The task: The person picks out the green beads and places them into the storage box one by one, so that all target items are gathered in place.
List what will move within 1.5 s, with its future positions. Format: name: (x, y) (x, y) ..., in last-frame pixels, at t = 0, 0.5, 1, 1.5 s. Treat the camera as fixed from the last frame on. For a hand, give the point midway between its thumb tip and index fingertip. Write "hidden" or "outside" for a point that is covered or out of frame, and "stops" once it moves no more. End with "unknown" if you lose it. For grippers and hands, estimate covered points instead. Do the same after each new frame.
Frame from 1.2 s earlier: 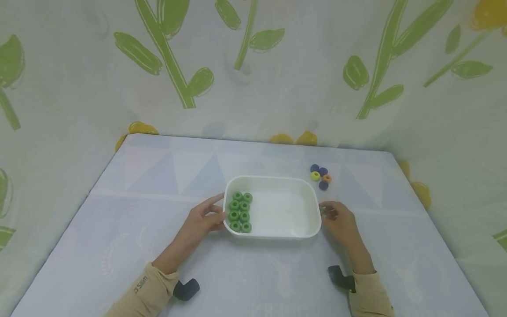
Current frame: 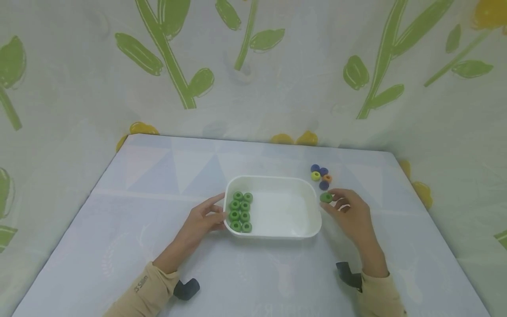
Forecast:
green bead: (326, 197) (293, 203) (270, 217) (257, 224)
right hand: (326, 199) (292, 207) (269, 221) (256, 226)

